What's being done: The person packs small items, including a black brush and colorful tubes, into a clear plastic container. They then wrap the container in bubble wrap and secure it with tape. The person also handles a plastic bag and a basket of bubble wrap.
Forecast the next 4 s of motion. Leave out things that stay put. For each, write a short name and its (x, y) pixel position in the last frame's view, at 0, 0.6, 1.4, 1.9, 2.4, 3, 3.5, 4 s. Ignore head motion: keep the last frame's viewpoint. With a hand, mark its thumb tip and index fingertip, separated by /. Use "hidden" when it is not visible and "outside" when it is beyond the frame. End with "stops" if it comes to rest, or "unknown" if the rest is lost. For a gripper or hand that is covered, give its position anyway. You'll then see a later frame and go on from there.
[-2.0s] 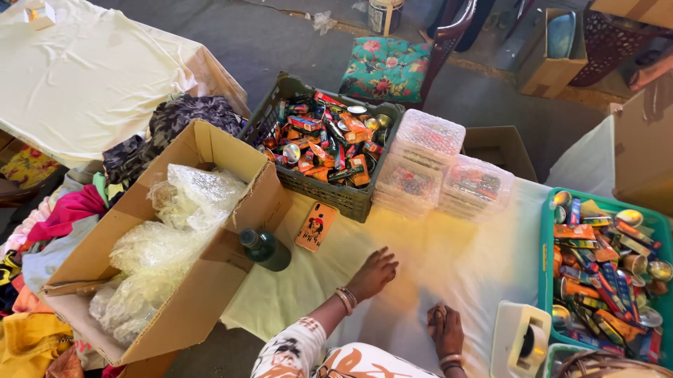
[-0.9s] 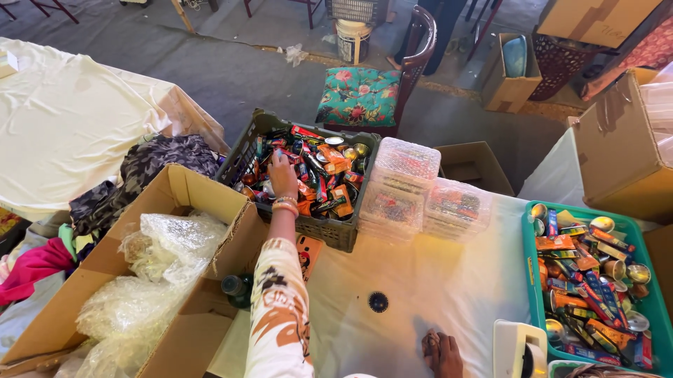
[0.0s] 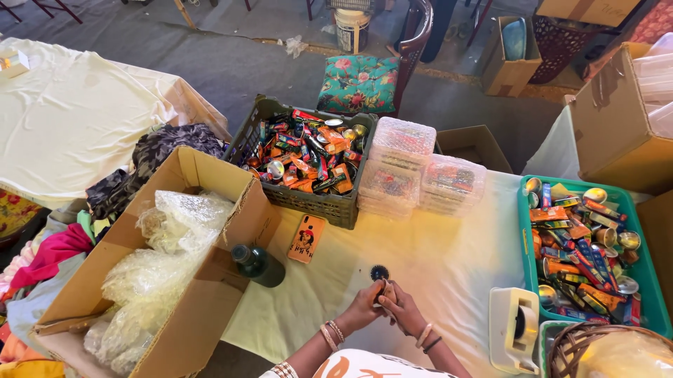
small blue and red toothpaste box: (383, 293) (393, 309) (399, 270) stops
small orange packet: hidden hidden hidden (346, 176) (345, 182) (345, 189) (388, 295) (390, 285)
small brown cloth rag: (391, 299) (399, 318) (410, 289) (440, 320) (439, 319) (448, 309) (393, 317) (416, 321)
left hand: (392, 309)/(388, 289) (400, 306)/(389, 304) (350, 235)/(349, 232) (314, 156)/(311, 153) (349, 176)/(343, 162) (338, 181)/(337, 179) (389, 284)/(390, 283) (386, 281)/(385, 280)
right hand: (380, 296)/(379, 288) (388, 321)/(395, 307) (406, 293)/(403, 281) (441, 308)/(435, 307) (439, 307)/(434, 307) (464, 303)/(452, 298) (388, 300)/(386, 297) (415, 306)/(410, 308)

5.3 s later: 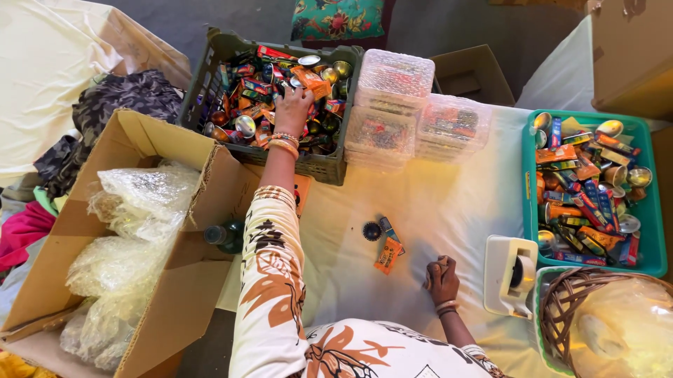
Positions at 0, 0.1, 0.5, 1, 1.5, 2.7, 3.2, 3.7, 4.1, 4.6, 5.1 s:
small round black brush: (371, 231) (371, 231) (371, 231) (371, 231) (371, 231) (371, 231) (371, 231) (371, 233) (375, 225) (369, 229) (399, 268)
small orange packet: (388, 255) (388, 255) (388, 255) (388, 255) hidden (376, 248) (379, 245) (382, 238) stops
miniature dark green bottle: hidden hidden (299, 148) (370, 254) (391, 266) (412, 242) (407, 235) (407, 245) stops
small brown cloth rag: (435, 273) (436, 273) (431, 279) (401, 264) (389, 283) (423, 248) (419, 251) (415, 254) (421, 251) (420, 250) (407, 257)
left hand: (302, 104)/(306, 96) (301, 103)/(307, 94) (306, 150)/(305, 138) (365, 248)/(368, 237) (388, 258)/(396, 246) (377, 265)/(379, 243) (374, 255)/(374, 246) (376, 250)/(371, 231) (374, 236)/(380, 219) (370, 223)/(371, 216) (400, 263)/(405, 256)
right hand: (435, 263)/(442, 256) (436, 263)/(442, 256) (440, 269)/(428, 265) (407, 261)/(410, 256) (381, 269)/(389, 249) (414, 249)/(421, 244) (395, 248)/(402, 238) (409, 258)/(415, 247) (415, 251)/(422, 246) (429, 253)/(429, 246) (417, 244)/(408, 239)

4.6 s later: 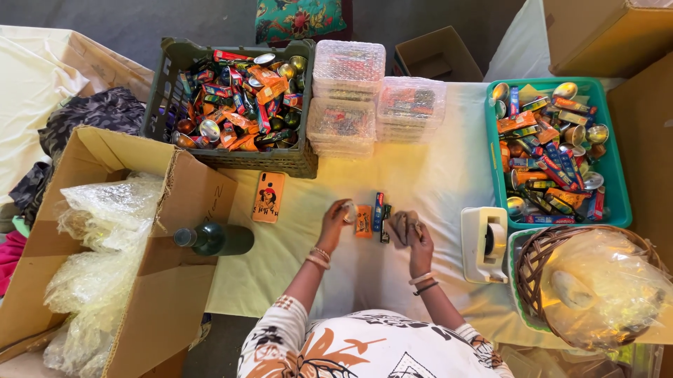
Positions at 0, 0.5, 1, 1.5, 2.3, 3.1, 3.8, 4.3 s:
small round black brush: (348, 212) (377, 244) (367, 195) stops
small brown cloth rag: (401, 228) (387, 235) (415, 239) (419, 231) stops
small clear plastic bag: hidden hidden hidden hidden hidden hidden (567, 268) (439, 221)
smooth white stone: (569, 288) (569, 288) (569, 288) (569, 288) (580, 290) (606, 312) (604, 307) (583, 290)
left hand: (348, 207)/(350, 200) (379, 240)/(384, 233) (370, 202)/(370, 189) (352, 214)/(353, 203) (458, 237)/(468, 235) (565, 303)/(571, 287) (557, 242)/(552, 238) (424, 208)/(426, 200)
right hand: (410, 229)/(409, 223) (395, 221)/(387, 217) (430, 224)/(423, 228) (488, 244)/(495, 236) (559, 290)/(594, 291) (609, 312)/(616, 301) (605, 306)/(624, 308) (564, 278)/(596, 279)

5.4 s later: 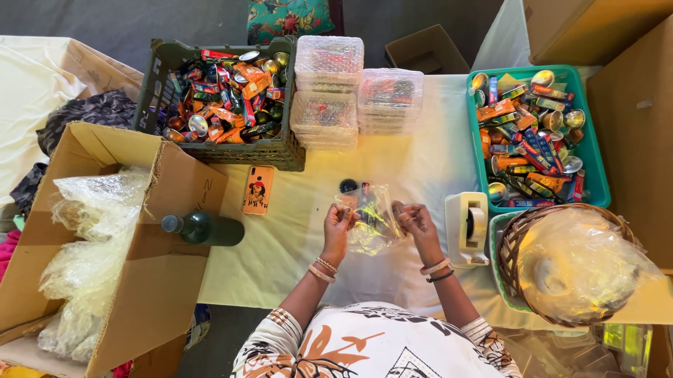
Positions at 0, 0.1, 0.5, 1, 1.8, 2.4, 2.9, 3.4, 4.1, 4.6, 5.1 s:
miniature dark green bottle: (373, 211) (373, 211) (373, 211) (373, 211) (373, 211) (373, 211) (373, 211) (373, 211) (366, 215) (375, 224) (361, 222)
small clear plastic bag: (369, 219) (369, 217) (372, 227) (374, 236) (372, 221) (361, 233) (349, 218) (339, 216) (330, 222) stops
left hand: (350, 208)/(348, 213) (348, 207)/(347, 212) (348, 216)/(347, 219) (359, 202)/(355, 199) (368, 210)/(366, 212) (344, 211)/(345, 216) (322, 204)/(324, 211) (361, 217)/(349, 214) (347, 222)/(350, 217) (352, 221)/(358, 212) (358, 218)/(363, 207)
right hand: (405, 215)/(404, 210) (396, 224)/(399, 217) (402, 217)/(402, 219) (390, 215)/(390, 212) (393, 215)/(392, 204) (402, 200)/(391, 205) (375, 216)/(379, 220) (359, 224)/(366, 225) (379, 216)/(369, 201) (395, 228)/(393, 218) (375, 229)/(376, 222)

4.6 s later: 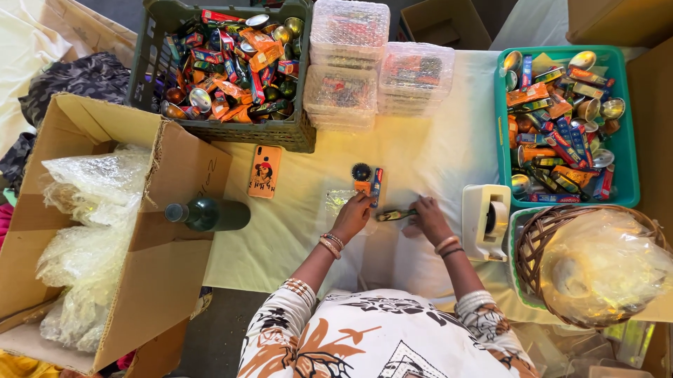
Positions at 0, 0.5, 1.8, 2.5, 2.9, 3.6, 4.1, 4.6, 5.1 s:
small blue and red toothpaste box: (375, 187) (375, 187) (381, 193) (379, 203) (389, 203) (361, 204) (345, 213) stops
small orange packet: (362, 188) (362, 188) (362, 188) (362, 188) (362, 188) (362, 188) (365, 194) (373, 199) (379, 195)
miniature dark green bottle: (394, 215) (385, 218) (343, 216) stops
left hand: (368, 209)/(375, 199) (375, 206)/(381, 194) (361, 205)/(371, 195) (362, 209)/(367, 202) (366, 205)/(372, 201) (362, 202)/(372, 188) (324, 220)/(313, 201) (330, 223)/(326, 202) (329, 220)/(326, 201)
right hand: (412, 217)/(411, 207) (393, 219)/(395, 212) (392, 185)/(385, 177) (394, 207)/(392, 196) (402, 208)/(401, 198) (373, 210)/(366, 197) (377, 194)/(362, 174) (396, 207)/(392, 200) (387, 201)/(389, 189)

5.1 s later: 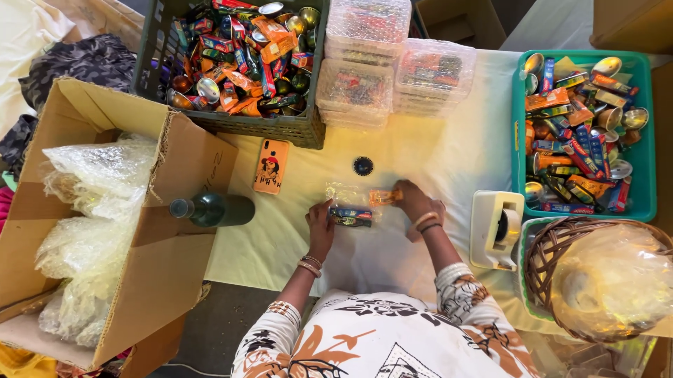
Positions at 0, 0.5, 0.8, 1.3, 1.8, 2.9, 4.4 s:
small round black brush: (363, 166) (363, 166) (363, 166) (363, 166) (363, 166) (400, 220) (359, 203)
small orange packet: (385, 196) (394, 209) (384, 203) (357, 196) (343, 198) (350, 201) (343, 200)
right hand: (392, 202)/(394, 190) (398, 218)/(404, 205) (386, 210)/(394, 199) (381, 205)/(383, 190) (392, 177)/(389, 181) (405, 217)/(405, 213) (379, 205)/(379, 194)

